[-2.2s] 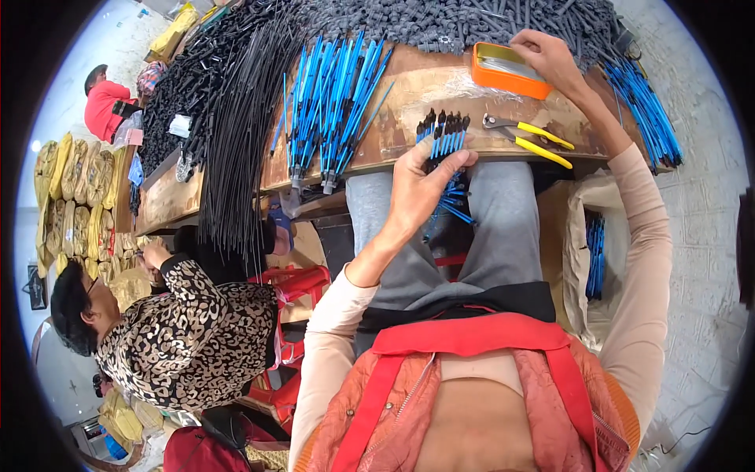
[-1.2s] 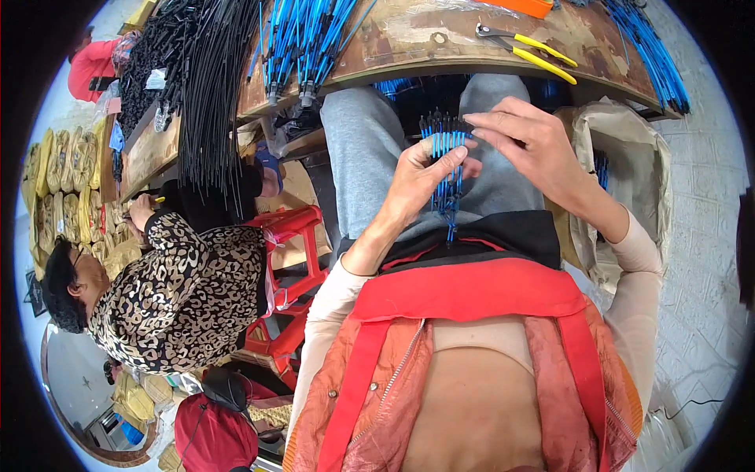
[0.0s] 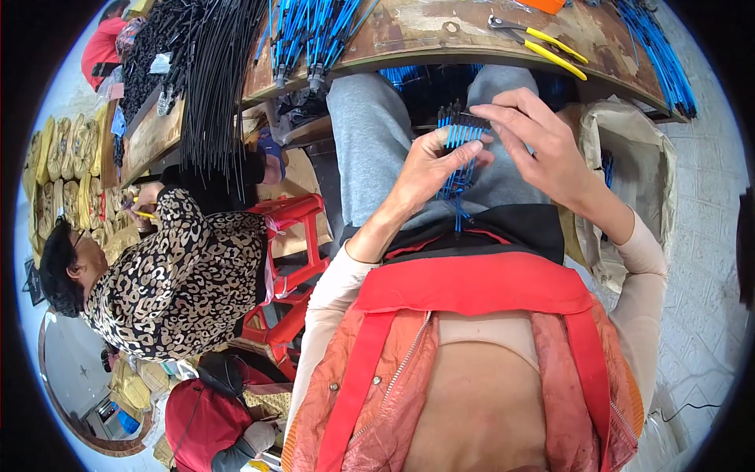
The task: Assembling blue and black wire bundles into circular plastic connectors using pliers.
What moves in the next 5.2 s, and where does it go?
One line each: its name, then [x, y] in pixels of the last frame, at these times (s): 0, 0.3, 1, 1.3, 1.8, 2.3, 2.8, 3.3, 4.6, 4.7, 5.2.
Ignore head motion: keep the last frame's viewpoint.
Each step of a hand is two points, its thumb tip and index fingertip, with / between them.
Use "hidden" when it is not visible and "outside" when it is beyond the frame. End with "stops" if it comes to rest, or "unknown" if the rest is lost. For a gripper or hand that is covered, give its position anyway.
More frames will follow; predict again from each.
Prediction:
bundle of blue and black ribs: [460, 156] [460, 158] [462, 98] [466, 90] [451, 60] [442, 63] [447, 63] [446, 63] [449, 63] stops
thin metal wire: [454, 123] [452, 124] [461, 62] [486, 76] [446, 32] [441, 33] [445, 33] [444, 33] [446, 28] stops
thin metal wire: hidden hidden hidden hidden outside [475, 10] [475, 11] [473, 11] [464, 8] stops
left hand: [477, 146]/[486, 140] [478, 148]/[487, 143] [480, 89]/[483, 79] [481, 78]/[490, 68] [466, 55]/[474, 48] [462, 60]/[470, 46] [465, 57]/[473, 48] [463, 56]/[472, 46] [468, 52]/[477, 45] stops
right hand: [502, 130]/[481, 112] [503, 131]/[484, 113] outside outside outside [515, 30]/[487, 6] [514, 29]/[482, 3] [514, 30]/[483, 6] [500, 19]/[478, 2] [502, 18]/outside [514, 25]/outside

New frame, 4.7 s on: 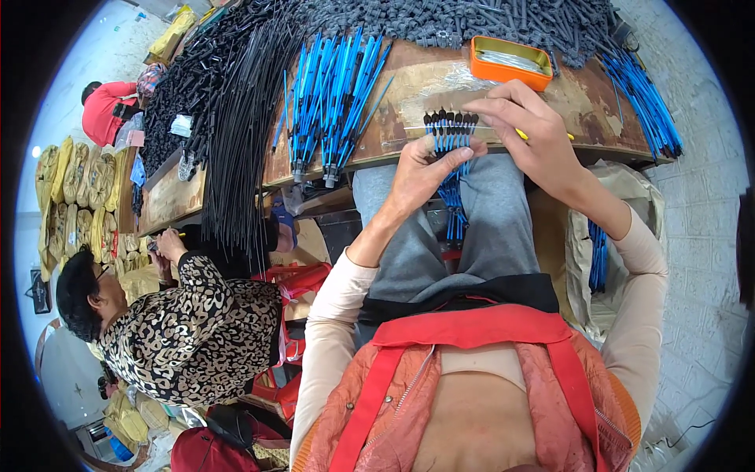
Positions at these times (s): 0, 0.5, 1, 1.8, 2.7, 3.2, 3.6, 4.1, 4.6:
bundle of blue and black ribs: [451, 163] [451, 158] [449, 156] [452, 161] [453, 158] [470, 170] [455, 118] [454, 214] [441, 156]
thin metal wire: [449, 127] [450, 125] [447, 123] [451, 128] [450, 125] [472, 133] [476, 181] [478, 235] [435, 123]
thin metal wire: [464, 114] [461, 113] [458, 111] [458, 114] [463, 111] [480, 117] [483, 153] [484, 192] [439, 110]
left hand: [467, 153]/[476, 143] [467, 152]/[475, 141] [465, 149]/[473, 139] [469, 155]/[477, 144] [472, 154]/[480, 141] [494, 165]/[502, 151] [475, 13]/outside [470, 222]/[483, 207] [462, 151]/[466, 136]
right hand: [497, 122]/[476, 107] [507, 129]/[472, 105] [504, 123]/[466, 101] [507, 123]/[473, 104] [522, 110]/[508, 92] [514, 72]/[491, 52] [501, 130]/[442, 150] [473, 145]/[427, 168] [471, 150]/[458, 127]

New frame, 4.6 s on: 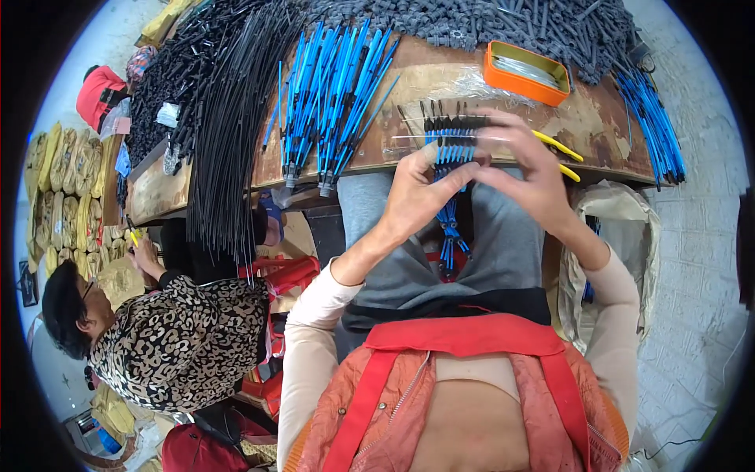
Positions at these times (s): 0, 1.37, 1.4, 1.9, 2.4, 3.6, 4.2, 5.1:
bundle of blue and black ribs: [452, 175] [439, 191] [441, 190] [441, 191] [446, 188] stops
thin metal wire: [448, 137] [443, 183] [445, 181] [447, 176] [452, 177] [465, 189] [468, 185] [473, 181]
thin metal wire: [454, 123] [451, 166] [453, 165] [452, 161] [458, 161] [465, 172] [465, 170] [470, 168]
thin metal wire: hidden hidden hidden hidden [528, 69] [457, 106] [450, 105] [444, 105]
left hand: [475, 170]/[480, 154] [451, 182]/[461, 150] [451, 183]/[462, 150] [454, 179]/[463, 147] [454, 180]/[462, 149] [446, 189]/[467, 145] [449, 187]/[466, 145] [456, 184]/[468, 147]
right hand: [485, 172]/[474, 145] [538, 110]/[526, 92] [534, 88]/[528, 78] [537, 64]/[536, 60] [541, 73]/[538, 67] [484, 116]/[464, 101] [470, 109]/[457, 99] [462, 108]/[444, 94]

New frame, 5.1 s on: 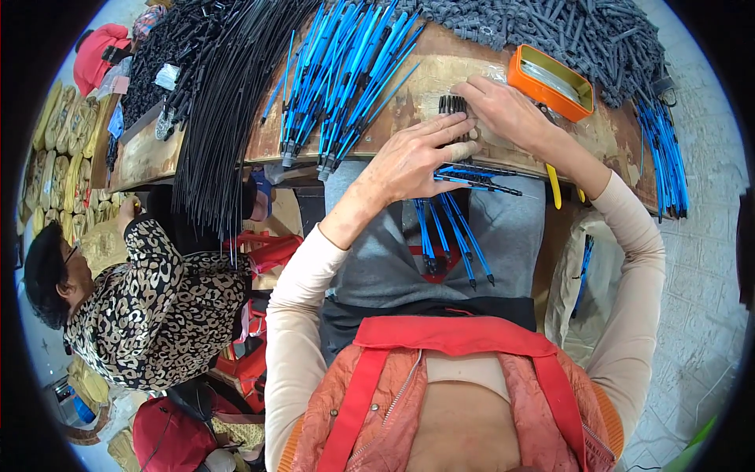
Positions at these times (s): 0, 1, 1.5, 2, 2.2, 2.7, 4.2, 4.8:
bundle of blue and black ribs: [451, 191] [460, 184] [457, 180] [489, 169] [479, 202] [476, 214] [484, 201] [475, 211]
left hand: [460, 184]/[477, 147] [466, 182]/[484, 144] [465, 180]/[471, 137] [489, 194]/[501, 145] [479, 220]/[487, 196] [470, 231]/[484, 214] [465, 133]/[459, 106] [453, 135]/[456, 110]
right hand: [475, 106]/[459, 89] [505, 116]/[491, 94] [489, 183]/[462, 140] [475, 176]/[473, 139] [465, 213]/[463, 183] [475, 217]/[472, 199] [475, 186]/[471, 167] [481, 190]/[463, 178]

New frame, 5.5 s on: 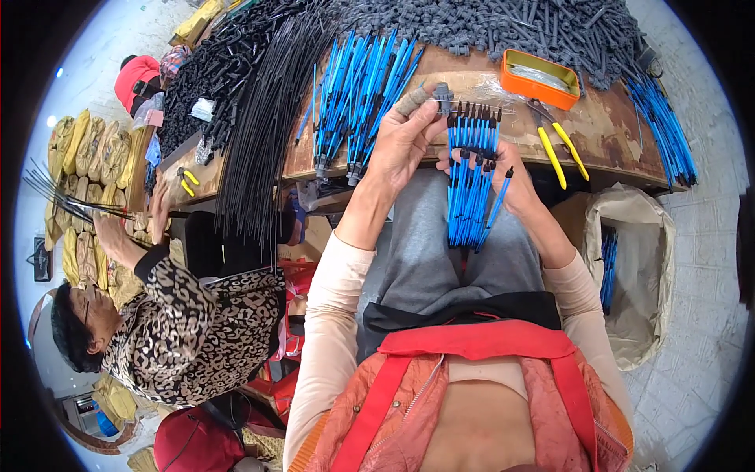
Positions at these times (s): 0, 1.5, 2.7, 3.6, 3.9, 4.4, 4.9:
bundle of blue and black ribs: [472, 175] [426, 136] [412, 126] [400, 124] [393, 122] [397, 128] [384, 134]
gray round plastic connector: [444, 97] [379, 51] [375, 51] [364, 46] [359, 49] [357, 52] [343, 62]
left hand: [431, 104]/[434, 87] [383, 66]/[375, 50] [372, 61]/[370, 48] [353, 53]/[368, 44] [347, 57]/[365, 47] [344, 58]/[365, 47] [326, 68]/[353, 52]
right hand: [471, 153]/[453, 143] [427, 116]/[426, 89] [408, 95]/[404, 88] [408, 95]/[392, 93] [399, 95]/[384, 97] [400, 99]/[388, 99] [380, 101]/[375, 115]

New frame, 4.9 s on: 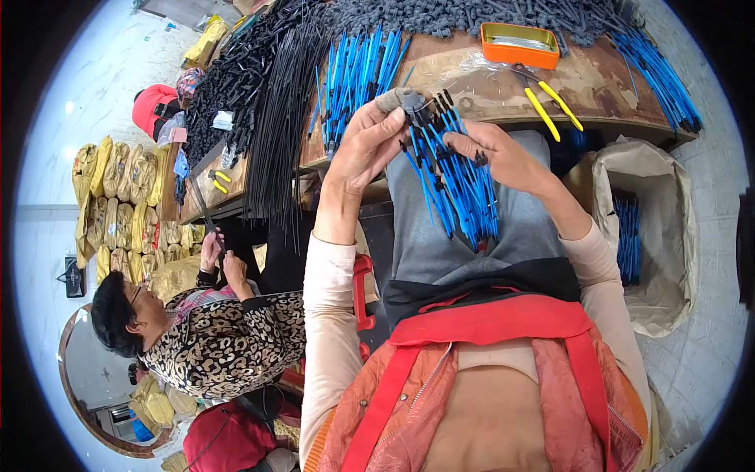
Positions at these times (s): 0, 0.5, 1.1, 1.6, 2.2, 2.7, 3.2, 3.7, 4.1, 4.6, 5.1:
bundle of blue and black ribs: [454, 173] [460, 184] [464, 187] [470, 205] [479, 270] [469, 261] [467, 255] [454, 202] [453, 214] [450, 209] [448, 211]
gray round plastic connector: [414, 106] [426, 123] [429, 117] [432, 138] [454, 210] [441, 203] [437, 198] [419, 146] [418, 157] [415, 157] [421, 161]
left hand: [400, 113]/[420, 95] [411, 129]/[418, 109] [418, 126]/[423, 122] [445, 158]/[440, 146] [464, 227]/[453, 226] [453, 217]/[446, 218] [441, 217]/[440, 198] [430, 163]/[427, 155] [427, 171]/[423, 170] [420, 174]/[421, 156] [418, 175]/[432, 160]
right hand: [448, 142]/[442, 152] [455, 157]/[450, 167] [454, 152]/[452, 164] [462, 176]/[462, 182] [476, 246]/[477, 247] [467, 236]/[470, 238] [464, 227]/[464, 231] [448, 177]/[453, 186] [448, 190]/[449, 195] [446, 193]/[450, 198] [444, 203]/[448, 204]

